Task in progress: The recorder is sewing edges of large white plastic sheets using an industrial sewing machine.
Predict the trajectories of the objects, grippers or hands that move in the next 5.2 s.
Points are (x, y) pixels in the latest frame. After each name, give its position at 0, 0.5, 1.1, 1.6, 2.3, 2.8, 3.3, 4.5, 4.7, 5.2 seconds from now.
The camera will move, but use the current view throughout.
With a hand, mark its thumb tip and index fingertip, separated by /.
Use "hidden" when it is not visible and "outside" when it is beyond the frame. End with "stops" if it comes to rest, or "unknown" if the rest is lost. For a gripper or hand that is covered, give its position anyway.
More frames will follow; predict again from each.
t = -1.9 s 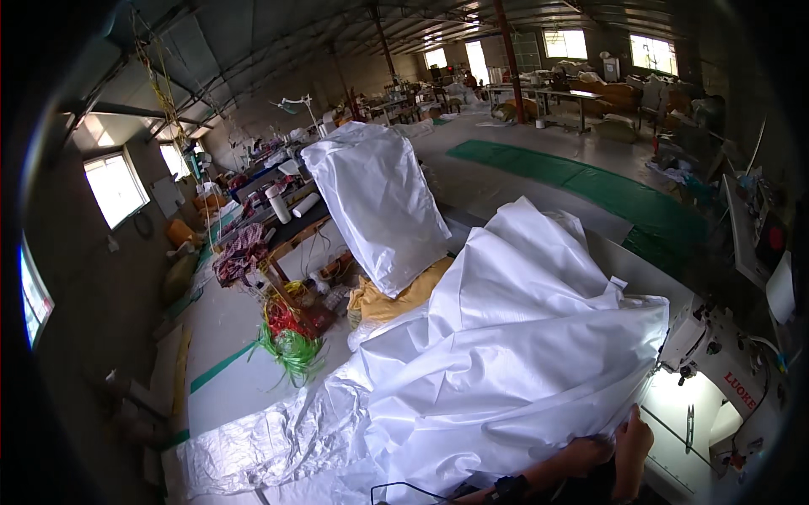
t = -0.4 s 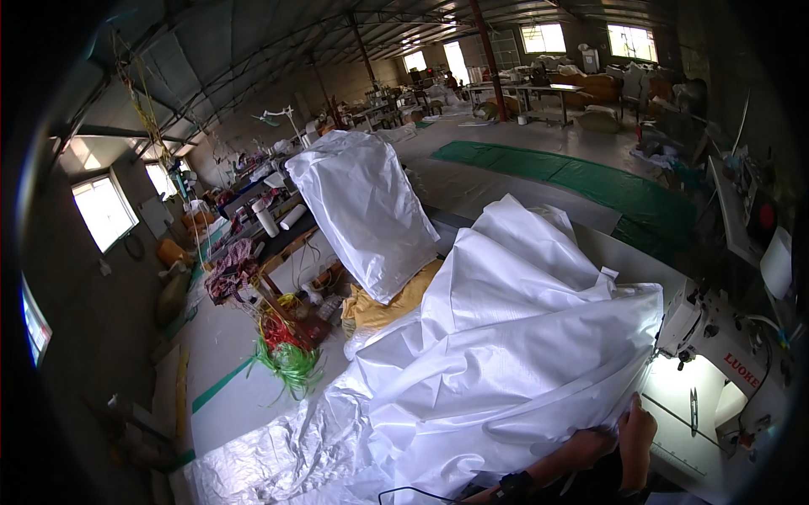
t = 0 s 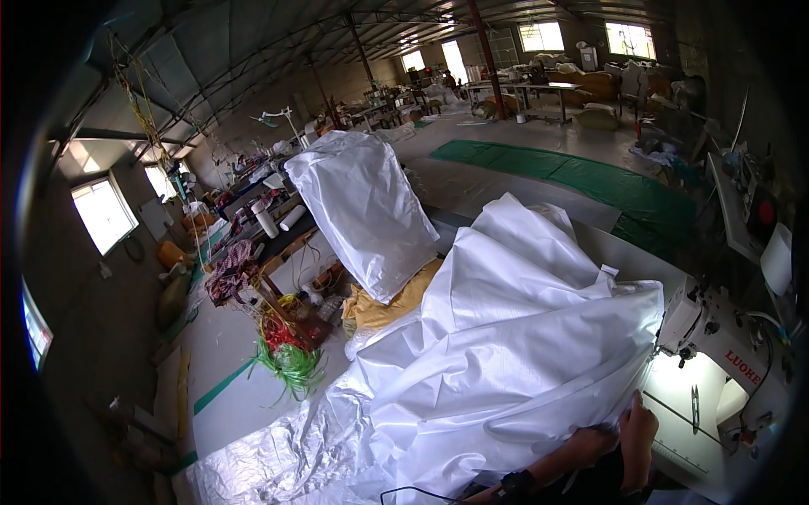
large white plastic sheet: (516, 353) (515, 353) (516, 353) (556, 339) (567, 338) (540, 340) (544, 330) (548, 348) (552, 351) (563, 360)
left hand: (605, 452)/(613, 443) (602, 454)/(611, 445) (603, 450)/(608, 444) (554, 396)/(559, 375) (525, 370)/(523, 342) (403, 368)/(399, 361) (486, 286)/(484, 264) (479, 400)/(482, 394) (483, 459)/(486, 455) (518, 486)/(528, 471)
right hand: (629, 414)/(640, 392) (629, 414)/(640, 392) (628, 414)/(640, 391) (608, 434)/(623, 411) (624, 428)/(637, 413) (569, 448)/(582, 434) outside/(559, 494) (534, 489)/(535, 483) (523, 489)/(522, 484) outside

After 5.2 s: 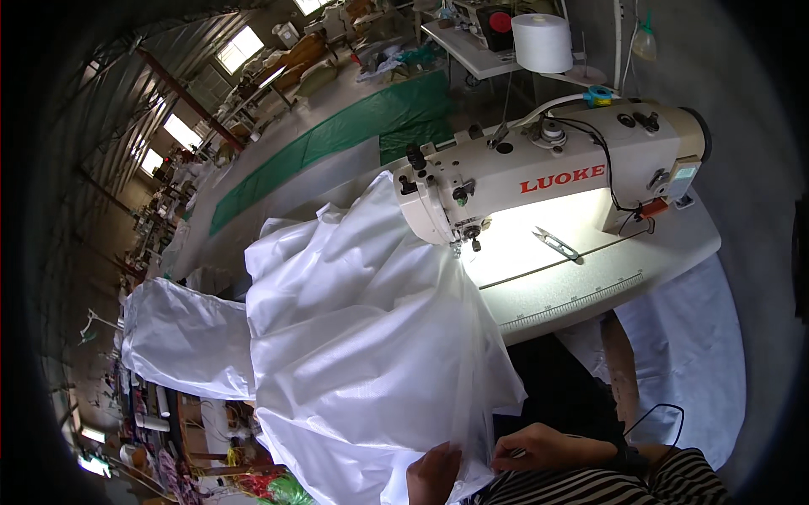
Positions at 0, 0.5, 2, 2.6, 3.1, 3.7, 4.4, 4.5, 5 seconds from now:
large white plastic sheet: (374, 341) (376, 344) (373, 345) (375, 350) (370, 349) (366, 333) (352, 353) stops
left hand: (460, 454)/(450, 441) (480, 456)/(480, 448) (481, 453)/(482, 448) (494, 452)/(501, 445) (503, 453)/(497, 450) (502, 436)/(502, 429) (513, 363)/(508, 355) stops
right hand: (498, 468)/(492, 463) (488, 476)/(485, 465) (505, 426)/(499, 411) (516, 454)/(529, 443) (506, 479)/(512, 469) (491, 348)/(485, 317) (496, 303)/(490, 278) stops

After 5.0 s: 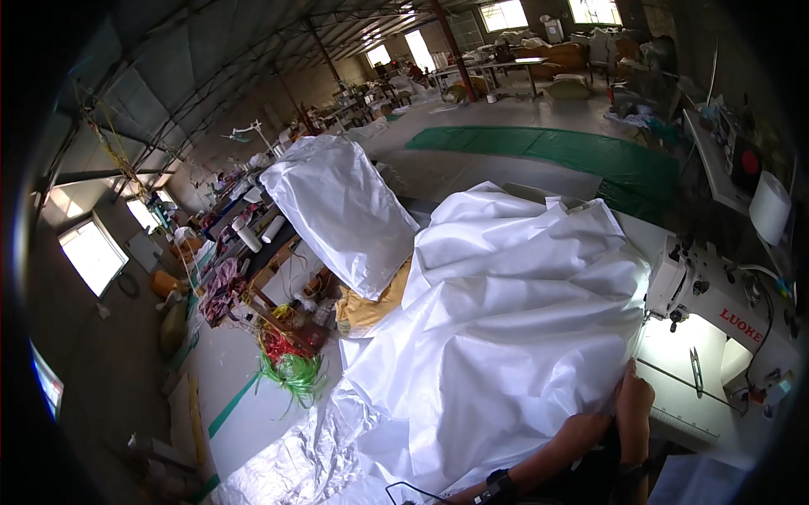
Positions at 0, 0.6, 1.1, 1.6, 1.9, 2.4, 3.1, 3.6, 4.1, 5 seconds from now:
large white plastic sheet: (502, 328) (505, 328) (505, 328) (535, 332) (534, 333) (540, 334) (546, 332) (545, 327) (545, 321) (546, 306)
left hand: (600, 438)/(603, 426) (599, 435)/(601, 427) (598, 433)/(600, 427) (543, 455)/(545, 443) (535, 459)/(533, 453) (543, 469)/(542, 461) (564, 470)/(563, 463) (561, 477)/(563, 472) (558, 371)/(561, 344) (595, 397)/(611, 387)
right hand: (624, 383)/(635, 360) (623, 384)/(635, 361) (621, 383)/(633, 359) (597, 448)/(610, 429) (564, 474)/(573, 462) (537, 487)/(540, 478) (558, 484)/(564, 476) (598, 419)/(621, 394) (587, 433)/(609, 400) (624, 386)/(633, 383)

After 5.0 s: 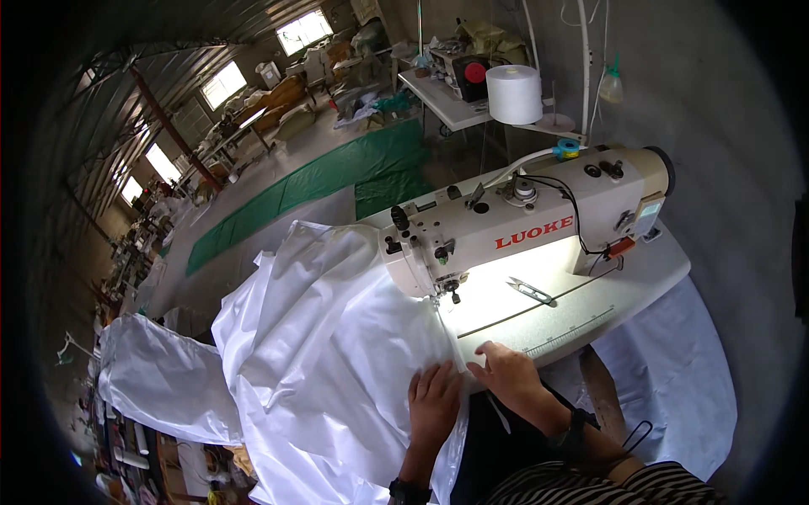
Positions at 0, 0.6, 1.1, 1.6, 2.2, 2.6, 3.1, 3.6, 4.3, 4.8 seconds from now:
large white plastic sheet: (339, 366) (337, 360) (335, 356) (335, 356) (336, 356) (331, 362) (309, 376) (301, 357) (286, 364) (318, 390)
left hand: (454, 390)/(459, 373) (414, 378)/(406, 355) (403, 348)/(398, 326) (411, 365)/(409, 349) (438, 399)/(437, 379) (460, 445)/(466, 432) (237, 439)/(230, 422) (384, 430)/(381, 418) (173, 433)/(168, 428) (200, 427)/(194, 418)
right hand: (469, 365)/(478, 352) (459, 352)/(452, 334) (453, 340)/(443, 321) (452, 344)/(443, 323) (447, 344)/(441, 320) (436, 433)/(439, 424) (409, 390)/(407, 382) (291, 366)/(282, 359) (321, 391)/(315, 387) (480, 456)/(477, 449)

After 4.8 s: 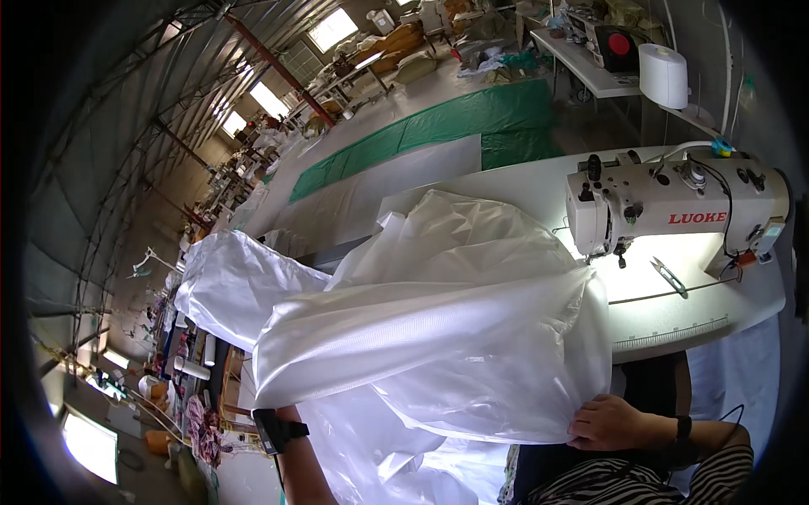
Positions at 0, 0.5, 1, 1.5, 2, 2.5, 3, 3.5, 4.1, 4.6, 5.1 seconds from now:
large white plastic sheet: (442, 331) (431, 371) (495, 353) (499, 352) (493, 354) (507, 363) (501, 365) stops
left hand: (290, 349)/(285, 339) (280, 375)/(271, 361) (508, 441)/(525, 418) (547, 390)/(569, 371) (514, 398)/(531, 377) (505, 397)/(503, 379) (503, 412)/(500, 410) (488, 400)/(488, 396) (449, 358)/(446, 361) (454, 365)/(451, 368) (467, 377)/(462, 377)
right hand: (578, 433)/(577, 426) (556, 478)/(544, 471) (555, 497)/(549, 486) (597, 418)/(602, 396) (595, 417)/(592, 408) (582, 417)/(584, 397) (553, 415)/(543, 410) (551, 423)/(541, 416) (534, 431)/(528, 427) (547, 414)/(537, 399) (584, 410)/(570, 403)

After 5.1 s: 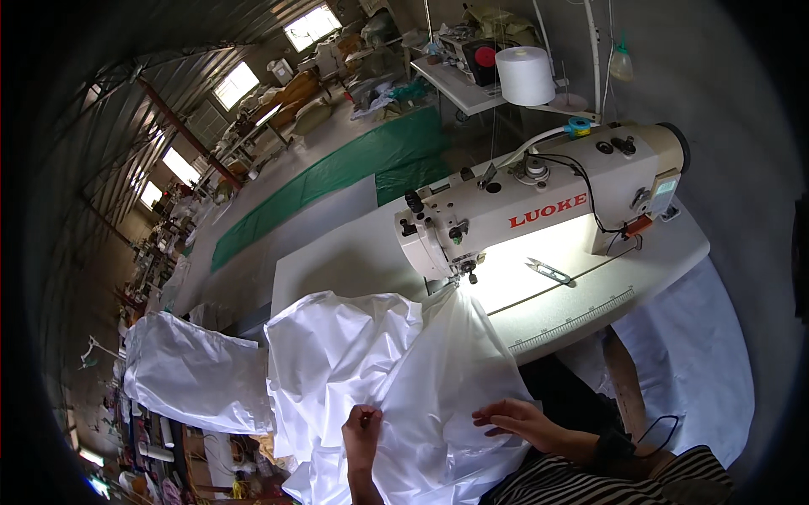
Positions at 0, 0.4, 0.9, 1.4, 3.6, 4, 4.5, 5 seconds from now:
left hand: (376, 411)/(372, 411) (381, 414)/(377, 415) (381, 415)/(379, 415) (377, 410)/(375, 410) (495, 363)/(500, 347) (469, 334)/(469, 319) (476, 326)/(471, 313) (465, 322)/(464, 300)
right hand: (492, 418)/(478, 414) (458, 454)/(452, 451) (470, 423)/(460, 413) (468, 437)/(462, 434) (500, 413)/(504, 408) (512, 336)/(514, 327) (479, 289)/(483, 287) (483, 304)/(494, 299)

